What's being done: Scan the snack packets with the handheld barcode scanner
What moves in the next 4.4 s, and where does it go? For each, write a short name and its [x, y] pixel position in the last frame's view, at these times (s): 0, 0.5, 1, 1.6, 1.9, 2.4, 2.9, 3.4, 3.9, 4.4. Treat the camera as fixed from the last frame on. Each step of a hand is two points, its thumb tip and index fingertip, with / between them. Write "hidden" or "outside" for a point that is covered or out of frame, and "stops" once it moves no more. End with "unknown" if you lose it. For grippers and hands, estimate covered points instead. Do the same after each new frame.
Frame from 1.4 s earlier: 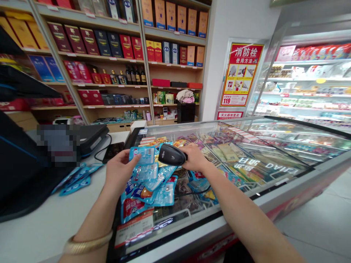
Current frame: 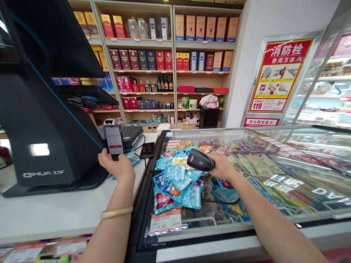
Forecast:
black handheld barcode scanner: [201, 161] [201, 157] [201, 157] [198, 160] [198, 160] [198, 160] [199, 161] [200, 160] [204, 153] [204, 153]
light blue snack packet: [175, 172] [176, 170] [174, 158] [171, 156] [172, 156] [171, 156] [129, 156] hidden hidden hidden
right hand: [206, 167]/[204, 165] [205, 165]/[204, 162] [206, 165]/[203, 159] [204, 167]/[201, 162] [204, 167]/[202, 163] [204, 168]/[203, 165] [204, 168]/[202, 165] [205, 167]/[203, 164] [206, 162]/[206, 158] [206, 162]/[206, 157]

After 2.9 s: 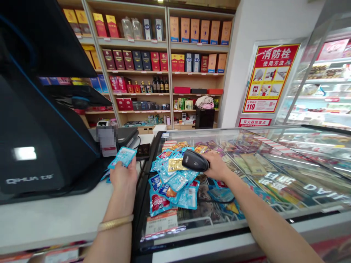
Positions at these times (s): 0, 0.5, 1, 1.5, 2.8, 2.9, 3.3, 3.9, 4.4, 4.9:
black handheld barcode scanner: [195, 161] [196, 161] [200, 154] [200, 154] [195, 158] stops
gold foil snack packet: [177, 165] [177, 165] [182, 164] [179, 162] [174, 153] [174, 154] [138, 150] [116, 161] [109, 166] [109, 166]
left hand: [123, 158]/[118, 158] [128, 156]/[124, 154] [173, 163]/[170, 155] [176, 166]/[173, 156] [171, 160]/[168, 159] [171, 160]/[167, 159] [142, 156]/[135, 154] [114, 158]/[95, 158] [132, 152]/[112, 148] [169, 169]/[164, 159]
right hand: [200, 168]/[198, 165] [201, 167]/[199, 165] [202, 163]/[202, 158] [202, 162]/[202, 158] [199, 166]/[198, 162] stops

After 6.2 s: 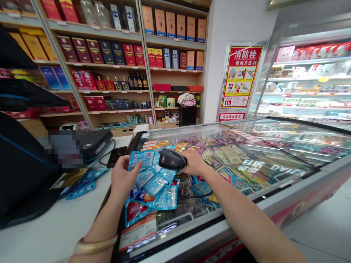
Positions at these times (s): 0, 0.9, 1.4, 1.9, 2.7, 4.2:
light blue snack packet: [141, 160] [80, 165] [27, 207] stops
blue snack packet with navy label: [132, 189] [132, 189] [132, 189] [133, 187] [132, 154] [132, 157]
left hand: [142, 161]/[134, 161] [88, 165]/[79, 167] [95, 161]/[95, 156] [134, 177]/[136, 160] [125, 159]/[129, 157] [130, 159]/[123, 154]

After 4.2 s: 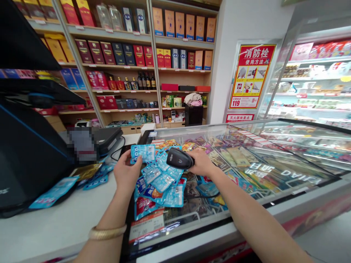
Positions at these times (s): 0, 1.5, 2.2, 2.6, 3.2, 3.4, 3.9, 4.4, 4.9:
blue snack packet with navy label: [143, 153] [71, 174] [71, 174] [71, 174] [71, 174] hidden hidden hidden hidden
light blue snack packet: [151, 172] [147, 165] [149, 155] [150, 156] [119, 152] [84, 156] hidden hidden hidden
light blue snack packet: [162, 182] [162, 182] [162, 182] [162, 182] [162, 182] [162, 182] [162, 182] [163, 181] [159, 170]
left hand: [140, 155]/[134, 150] [150, 163]/[145, 160] [145, 155]/[141, 154] [147, 155]/[143, 154] [116, 154]/[111, 154] [93, 158]/[80, 159] [97, 156]/[95, 153] [163, 178]/[155, 171] [158, 171]/[153, 164]

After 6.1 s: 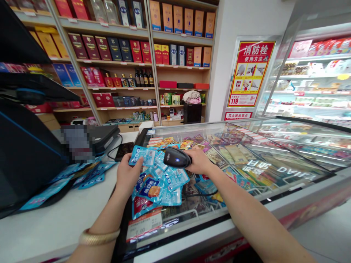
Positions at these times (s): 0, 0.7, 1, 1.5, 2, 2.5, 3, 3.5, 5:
light blue snack packet: [143, 156] [77, 162] hidden hidden hidden hidden hidden hidden hidden
blue snack packet with navy label: [151, 188] [151, 188] [151, 188] [151, 185] [146, 173] [146, 157] [144, 159] [144, 160] hidden
left hand: [143, 158]/[138, 157] [93, 159]/[84, 153] [97, 160]/[93, 154] [155, 192]/[152, 179] [151, 170]/[147, 165] [149, 161]/[145, 153] [145, 158]/[142, 163] [146, 159]/[143, 164] [106, 156]/[103, 152]

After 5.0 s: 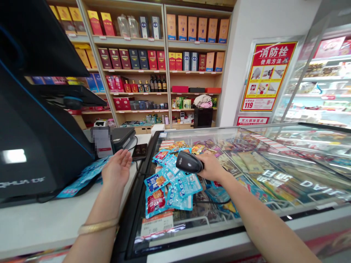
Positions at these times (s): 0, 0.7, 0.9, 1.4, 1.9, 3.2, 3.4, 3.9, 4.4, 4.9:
blue snack packet with navy label: [157, 181] [158, 175] [152, 166] [160, 160] [157, 159] hidden hidden hidden hidden hidden
blue snack packet with red label: [156, 202] [156, 202] [156, 202] [156, 202] [156, 202] [156, 202] [156, 202] [157, 199] [159, 189] [161, 152]
left hand: [126, 154]/[123, 151] [158, 178]/[155, 170] [155, 166]/[151, 162] [167, 165]/[161, 160] [161, 162]/[153, 172] [117, 155]/[115, 154] [119, 154]/[120, 152] [157, 211]/[161, 186] [149, 203]/[158, 187] [162, 156]/[160, 152]

